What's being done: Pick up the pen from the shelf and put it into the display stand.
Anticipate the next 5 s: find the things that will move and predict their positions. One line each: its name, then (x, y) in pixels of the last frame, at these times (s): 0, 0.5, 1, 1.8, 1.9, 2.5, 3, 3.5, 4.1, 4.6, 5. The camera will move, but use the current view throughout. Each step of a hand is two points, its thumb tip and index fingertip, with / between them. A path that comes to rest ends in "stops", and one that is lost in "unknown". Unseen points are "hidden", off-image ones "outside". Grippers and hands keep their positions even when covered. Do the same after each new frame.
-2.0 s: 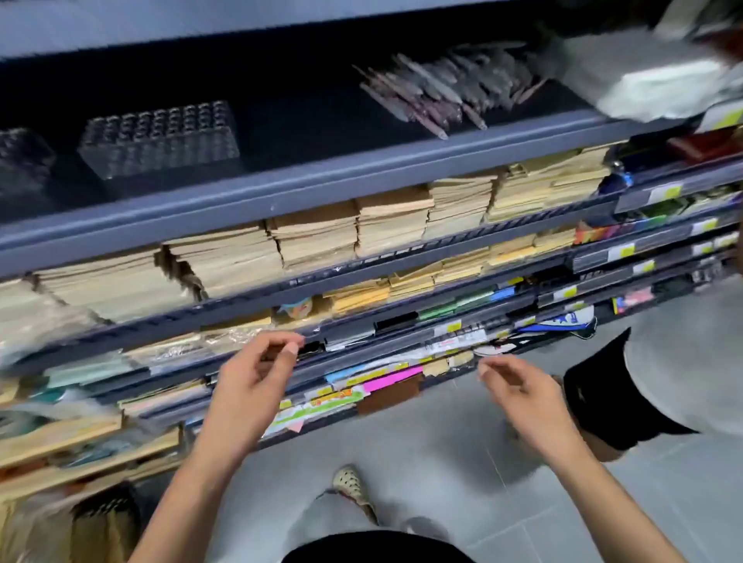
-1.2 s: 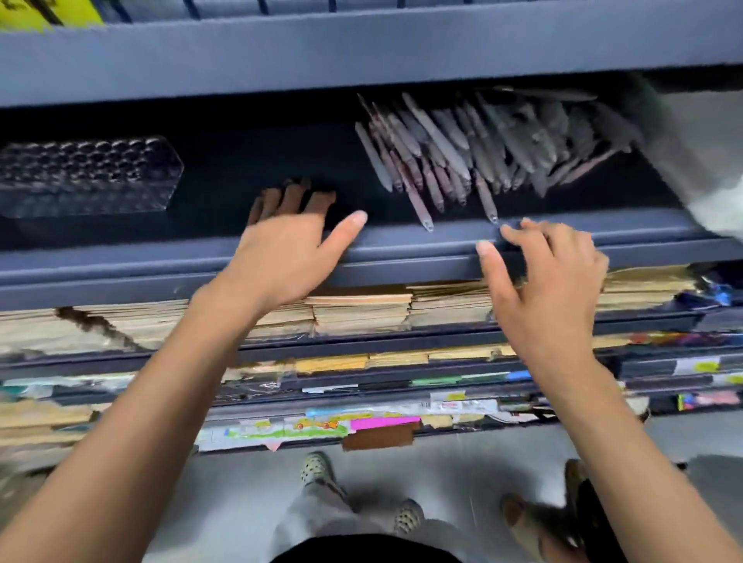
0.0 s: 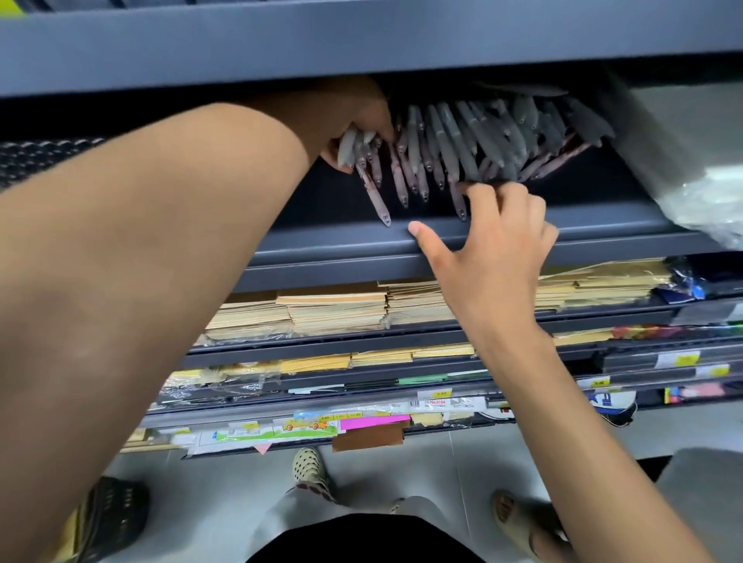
bunch of grey and pink pens: (360, 146) (329, 141) (297, 136) (280, 169) (275, 167) (256, 169) (239, 172) (241, 155) (186, 192) outside outside
pink patterned pen: hidden hidden hidden hidden hidden hidden hidden hidden (358, 145) (229, 300) outside
right hand: (418, 220)/(465, 200) (361, 205)/(383, 205) (321, 214)/(346, 191) (337, 162)/(325, 120) (334, 160)/(321, 133) (295, 164)/(290, 142) (326, 161)/(351, 147) (352, 157)/(368, 140) (373, 164)/(369, 173) (238, 283)/(207, 294) outside

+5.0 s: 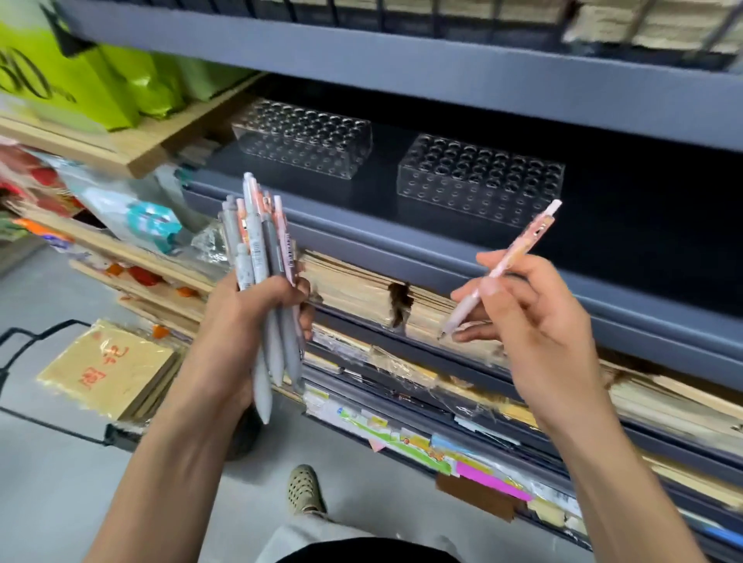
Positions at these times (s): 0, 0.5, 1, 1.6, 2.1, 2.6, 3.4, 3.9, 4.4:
bunch of grey and pink pens: (265, 288) (150, 205) (156, 203) (175, 196) (188, 205) (198, 222) (260, 232) (246, 217) (230, 227)
pink patterned pen: (502, 268) (301, 144) (301, 123) (431, 117) (430, 137) (406, 122) stops
pink patterned pen: hidden hidden hidden hidden hidden hidden (286, 216) (445, 133) (415, 128)
left hand: (307, 300)/(305, 274) (180, 218)/(182, 200) (181, 212)/(188, 199) (197, 209)/(204, 193) (210, 219)/(217, 206) (213, 239)/(232, 225) (276, 241)/(293, 233) (275, 228)/(270, 225) (256, 238)/(256, 235)
right hand: (486, 282)/(475, 263) (285, 156)/(285, 143) (293, 132)/(289, 120) (441, 127)/(415, 124) (431, 110)/(445, 109) (369, 121)/(362, 128) (318, 191)/(318, 176) (504, 142)/(512, 120) (448, 89)/(466, 84)

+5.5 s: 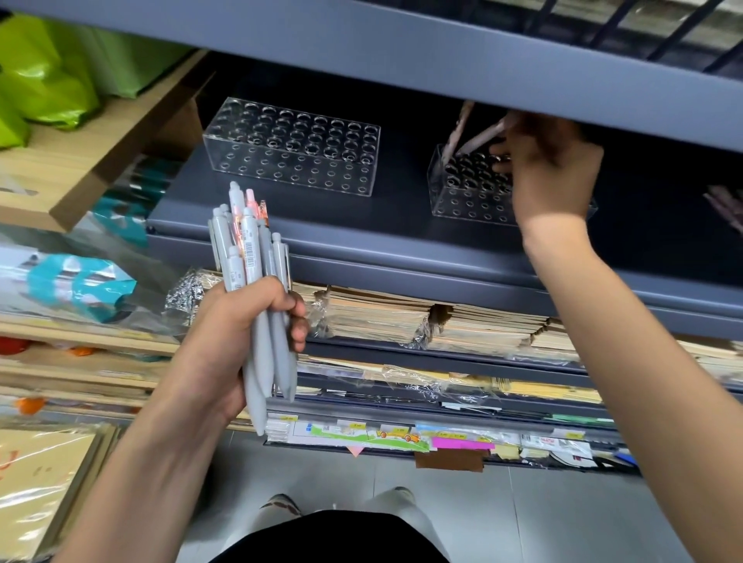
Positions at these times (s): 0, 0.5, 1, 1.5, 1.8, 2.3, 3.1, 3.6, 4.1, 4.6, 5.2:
bunch of grey and pink pens: (258, 300) (259, 292) (251, 294) (267, 300) (291, 310) (262, 307) (161, 280) (114, 289) (108, 295) (129, 295) (183, 306)
pink patterned pen: (488, 135) (463, 137) (456, 138) stops
light grey pen: hidden hidden hidden hidden hidden (284, 311) (263, 216) (245, 72) (233, 87) (262, 97) (217, 88)
left hand: (293, 309)/(296, 310) (294, 302)/(300, 299) (288, 304)/(291, 302) (303, 318)/(307, 303) (327, 342)/(329, 315) (317, 297)/(317, 295) (222, 282)/(210, 277) (165, 280)/(162, 277) (159, 293)/(156, 287) (185, 285)/(177, 281) (229, 313)/(222, 309)
right hand: (513, 129)/(508, 123) (463, 127)/(469, 131) (446, 182)/(464, 154) (445, 162)/(472, 149) (341, 220)/(349, 237) (317, 249)/(317, 244) (274, 189)/(271, 173) (276, 60)/(257, 72) (215, 53)/(224, 70) (251, 90)/(262, 95) (177, 202)/(179, 199)

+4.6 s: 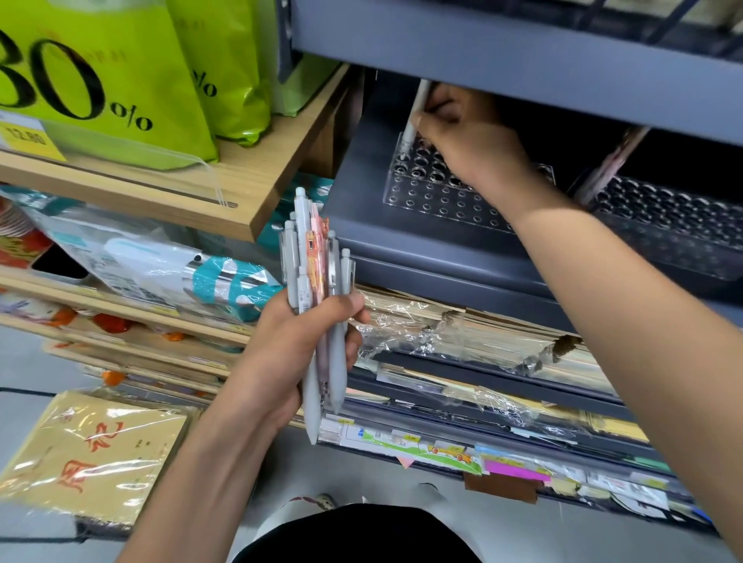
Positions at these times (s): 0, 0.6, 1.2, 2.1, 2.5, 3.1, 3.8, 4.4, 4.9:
bunch of grey and pink pens: (318, 308) (356, 321) (360, 334) (341, 334) (340, 331) (345, 328) (330, 321) (325, 322) (319, 317)
light grey pen: hidden (369, 256) (421, 215) (428, 121) (411, 127) (419, 123) stops
light grey pen: hidden hidden hidden hidden hidden (375, 311) (464, 136) (435, 133) (411, 131)
left hand: (364, 301)/(363, 299) (400, 332)/(389, 327) (406, 324)/(393, 324) (383, 316)/(373, 319) (381, 316)/(373, 315) (382, 325)/(376, 323) (370, 290)/(360, 311) (371, 308)/(366, 320) (367, 312)/(359, 316)
right hand: (410, 112)/(415, 117) (372, 223)/(366, 219) (450, 165)/(443, 161) (450, 95)/(442, 102) (418, 88)/(424, 100) (378, 289)/(383, 290) (525, 115)/(527, 110) unknown

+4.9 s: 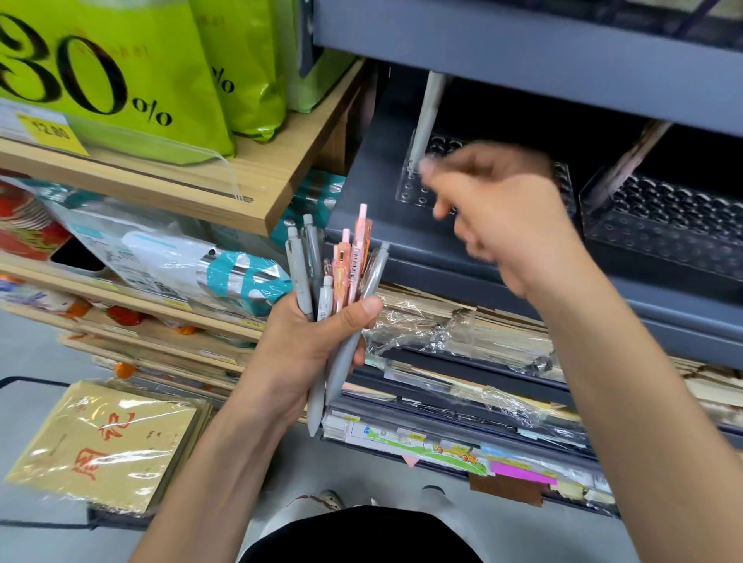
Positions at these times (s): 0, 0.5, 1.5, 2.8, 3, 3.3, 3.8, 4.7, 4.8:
bunch of grey and pink pens: (332, 311) (357, 310) (328, 311) (317, 322) (314, 323) (308, 323) (321, 322) (429, 312) (442, 311)
light grey pen: (358, 323) (387, 307) (462, 162) (419, 133) (418, 133) (418, 135) (419, 143) stops
pink patterned pen: (356, 265) (384, 267) (358, 273) (345, 283) (340, 284) (335, 284) (357, 281) (688, 194) (694, 183)
left hand: (380, 306)/(372, 311) (400, 301)/(396, 306) (369, 286)/(367, 294) (356, 296)/(356, 311) (351, 298)/(351, 314) (346, 298)/(346, 311) (368, 304)/(367, 317) (479, 280)/(448, 315) (498, 279)/(465, 315)
right hand: (425, 154)/(432, 179) (413, 246)/(410, 246) (448, 177)/(459, 169) (419, 135)/(421, 129) (418, 135)/(423, 131) (421, 139)/(422, 135) (386, 228)/(391, 243) (733, 180)/outside outside

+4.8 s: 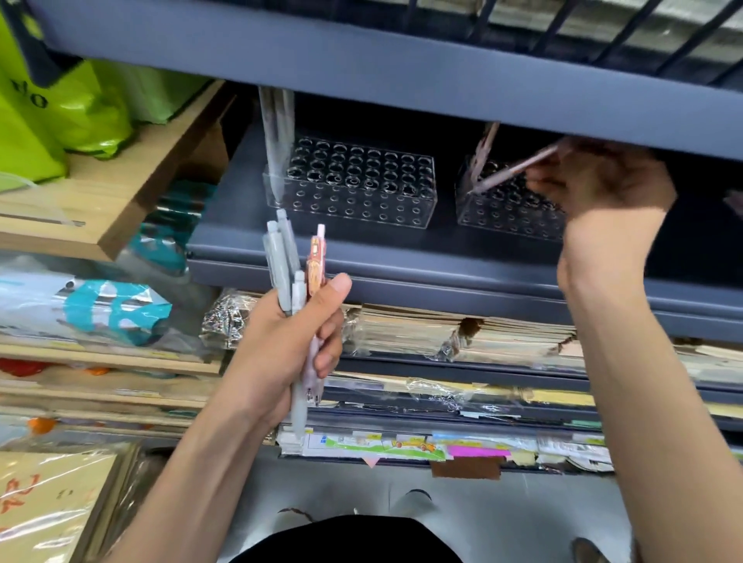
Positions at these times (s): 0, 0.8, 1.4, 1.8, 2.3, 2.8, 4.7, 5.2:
bunch of grey and pink pens: (300, 316) (293, 323) (306, 324) (319, 319) (341, 314) (375, 316) (481, 342) (414, 327)
pink patterned pen: (522, 166) (492, 164) (502, 168) stops
pink patterned pen: hidden hidden (325, 312) (350, 324) (578, 181) (514, 179) (506, 184) (506, 184)
pink patterned pen: hidden hidden hidden (344, 290) (357, 292) (394, 290) hidden hidden
left hand: (350, 276)/(328, 316) (336, 282)/(325, 308) (342, 293)/(337, 301) (367, 298)/(369, 323) (371, 275)/(359, 320) (402, 281)/(404, 299) (492, 288)/(507, 297) (437, 290)/(433, 302)
right hand: (563, 155)/(565, 149) (521, 135)/(511, 128) (538, 162)/(552, 147) (385, 273)/(383, 269) (647, 172)/(665, 165) (565, 141)/(555, 149) unknown

